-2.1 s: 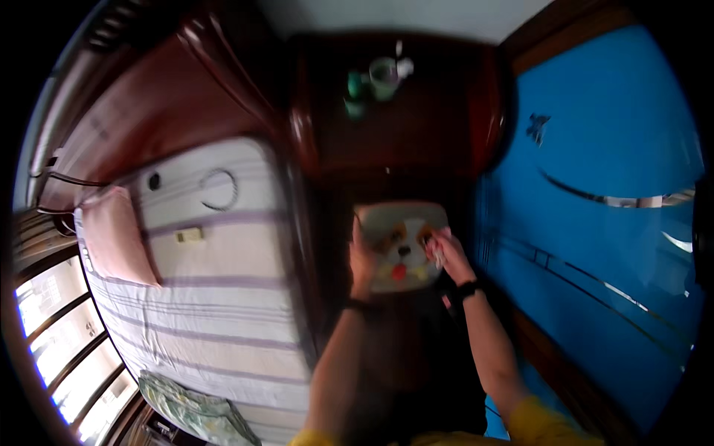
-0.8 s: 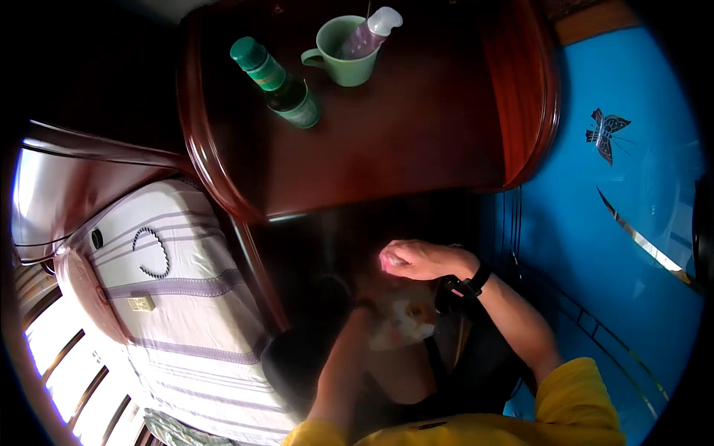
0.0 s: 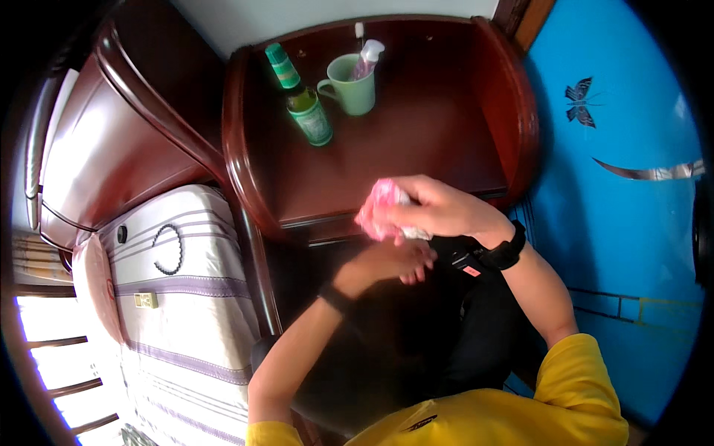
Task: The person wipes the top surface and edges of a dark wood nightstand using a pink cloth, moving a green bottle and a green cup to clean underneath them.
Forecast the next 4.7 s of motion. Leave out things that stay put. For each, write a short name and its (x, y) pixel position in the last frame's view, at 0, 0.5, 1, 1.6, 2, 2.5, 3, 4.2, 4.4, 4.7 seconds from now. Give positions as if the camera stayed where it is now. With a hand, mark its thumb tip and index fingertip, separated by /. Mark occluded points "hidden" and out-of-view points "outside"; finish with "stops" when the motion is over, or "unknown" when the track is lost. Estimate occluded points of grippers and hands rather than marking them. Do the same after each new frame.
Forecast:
pink and white cloth: (386, 212) (395, 173) (416, 177) (417, 173) (398, 191) (385, 182) (393, 158) (441, 161) (442, 163) (392, 173)
left hand: (421, 257)/(426, 264) (382, 163)/(399, 153) (410, 146)/(416, 144) (374, 149)/(370, 132) (348, 161)/(350, 142) (357, 156)/(364, 148) (356, 163)/(360, 153) (341, 200)/(349, 186) (328, 195)/(334, 182) (315, 199)/(322, 187)
right hand: (381, 213)/(367, 218) (398, 136)/(366, 132) (441, 181)/(423, 155) (439, 132)/(423, 127) (423, 151)/(419, 168) (431, 141)/(428, 146) (434, 182)/(434, 178) (409, 163)/(406, 126) (427, 167)/(424, 131) (378, 193)/(370, 149)

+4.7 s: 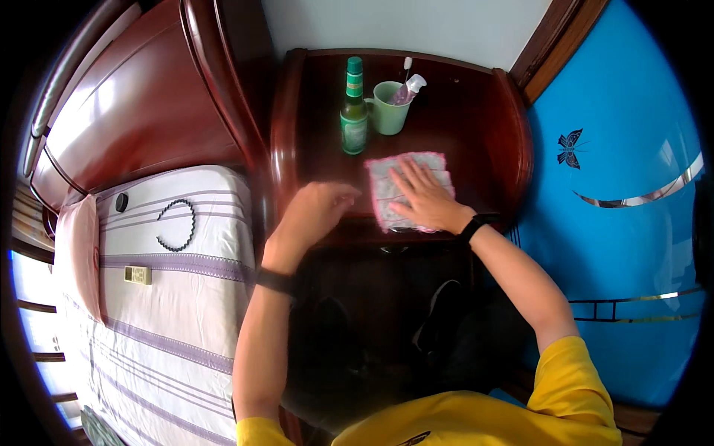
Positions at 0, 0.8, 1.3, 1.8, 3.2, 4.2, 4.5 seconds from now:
pink and white cloth: (409, 192) (350, 188) (424, 194) (374, 194) (409, 196) (373, 194) (334, 197)
left hand: (348, 201)/(354, 192) (332, 224)/(338, 203) (369, 189)/(371, 172) (288, 178)/(277, 174) (277, 169)/(272, 163) (288, 177)/(289, 163) (287, 178)/(289, 165)
right hand: (394, 208)/(394, 168) (333, 219)/(329, 180) (410, 218)/(408, 174) (356, 216)/(359, 175) (395, 218)/(393, 179) (360, 222)/(346, 187) (308, 219)/(313, 179)

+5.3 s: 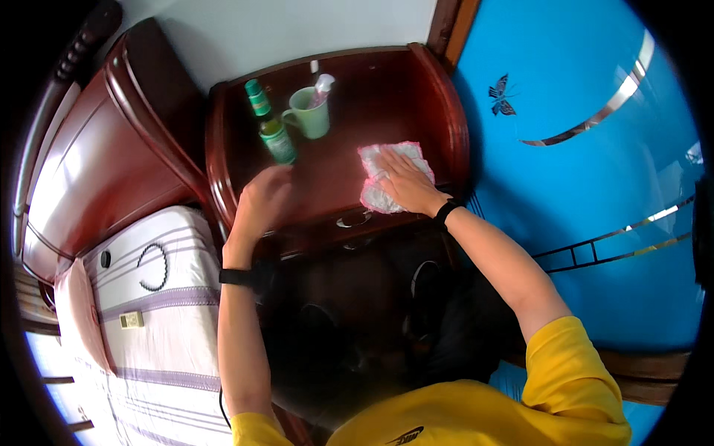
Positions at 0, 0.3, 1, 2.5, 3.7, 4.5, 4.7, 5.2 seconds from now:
pink and white cloth: (395, 176) (415, 169) (445, 136) (430, 76) (447, 137) (444, 134) (393, 169) (284, 209)
left hand: (285, 186)/(286, 167) (311, 186)/(314, 160) (315, 191)/(317, 161) (335, 207)/(334, 195) (255, 180)/(251, 165) (227, 207)/(218, 186) (226, 207)/(218, 187) (227, 212)/(220, 192)
right hand: (380, 184)/(375, 161) (400, 155)/(393, 143) (436, 133)/(442, 102) (417, 76)/(416, 46) (439, 137)/(467, 113) (432, 147)/(423, 122) (387, 175)/(374, 168) (270, 236)/(262, 209)

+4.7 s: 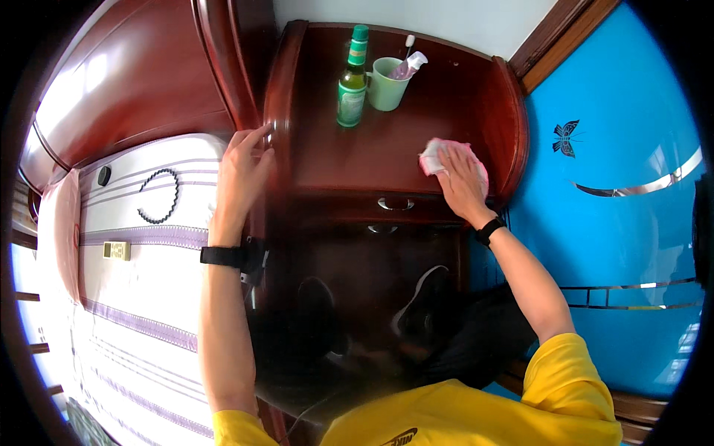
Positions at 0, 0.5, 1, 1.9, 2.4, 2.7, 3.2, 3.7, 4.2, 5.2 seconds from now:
pink and white cloth: (453, 167) (331, 170) (397, 170) (407, 169) (328, 165) (340, 168) (436, 180) (389, 174) (331, 171) (293, 162)
left hand: (273, 148)/(270, 124) (272, 154)/(271, 130) (272, 155)/(271, 132) (271, 147)/(266, 132) (277, 152)/(272, 135) (275, 152)/(272, 134) (275, 152)/(269, 128) (276, 152)/(269, 130) (277, 155)/(265, 129) (290, 155)/(290, 141)
right hand: (444, 170)/(434, 159) (307, 194)/(306, 163) (392, 191)/(381, 159) (394, 193)/(392, 154) (302, 188)/(310, 150) (325, 195)/(320, 160) (430, 201)/(422, 169) (386, 198)/(365, 165) (326, 190)/(308, 166) (295, 153)/(286, 140)

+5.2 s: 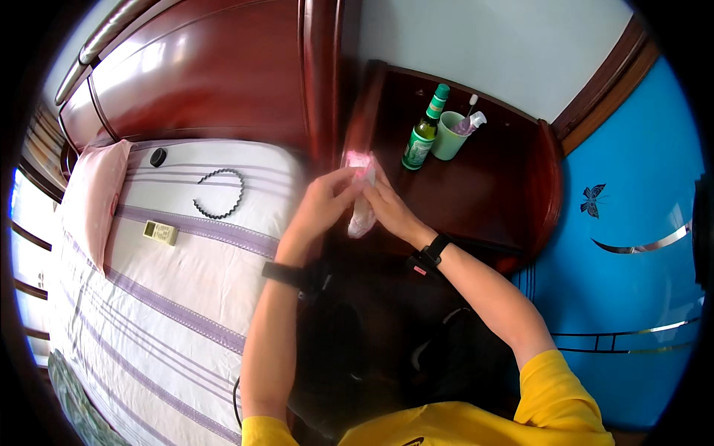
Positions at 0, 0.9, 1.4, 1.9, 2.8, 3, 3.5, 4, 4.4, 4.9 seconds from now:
pink and white cloth: (360, 192) (345, 199) (365, 176) (353, 173) (380, 94) (381, 92) (375, 104) (355, 170) (354, 177) (361, 130)
left hand: (361, 186)/(362, 173) (335, 163)/(334, 160) (339, 171)/(324, 161) (328, 182)/(316, 169) (337, 178)/(333, 169) (337, 177)/(334, 170) (334, 172)/(330, 166) (329, 182)/(325, 165) (335, 184)/(341, 159) (329, 181)/(334, 162)
right hand: (364, 185)/(354, 170) (368, 179)/(360, 176) (383, 138)/(385, 139) (344, 189)/(342, 155) (363, 97)/(373, 65) (359, 89)/(372, 63) (358, 105)/(370, 76) (338, 194)/(344, 153) (347, 206)/(345, 163) (342, 142)/(357, 99)

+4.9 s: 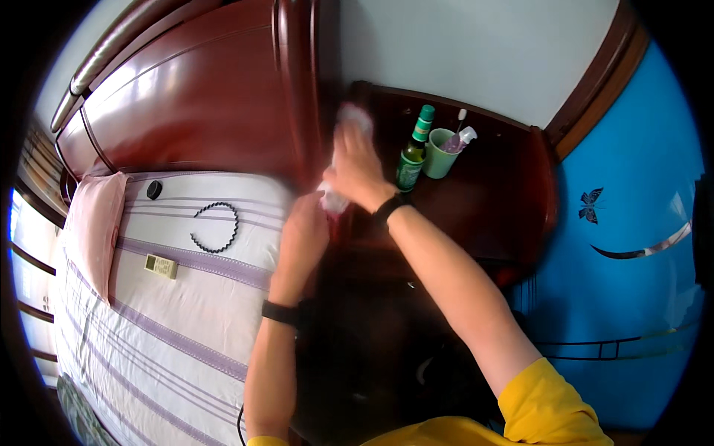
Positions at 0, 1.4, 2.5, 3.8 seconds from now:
pink and white cloth: (347, 156) (349, 161) (371, 228) (458, 240)
left hand: (318, 211)/(322, 191) (326, 211)/(321, 185) (353, 229)/(353, 213) (372, 227)/(375, 217)
right hand: (329, 169)/(341, 124) (334, 175)/(346, 133) (375, 241)/(371, 217) (435, 250)/(431, 230)

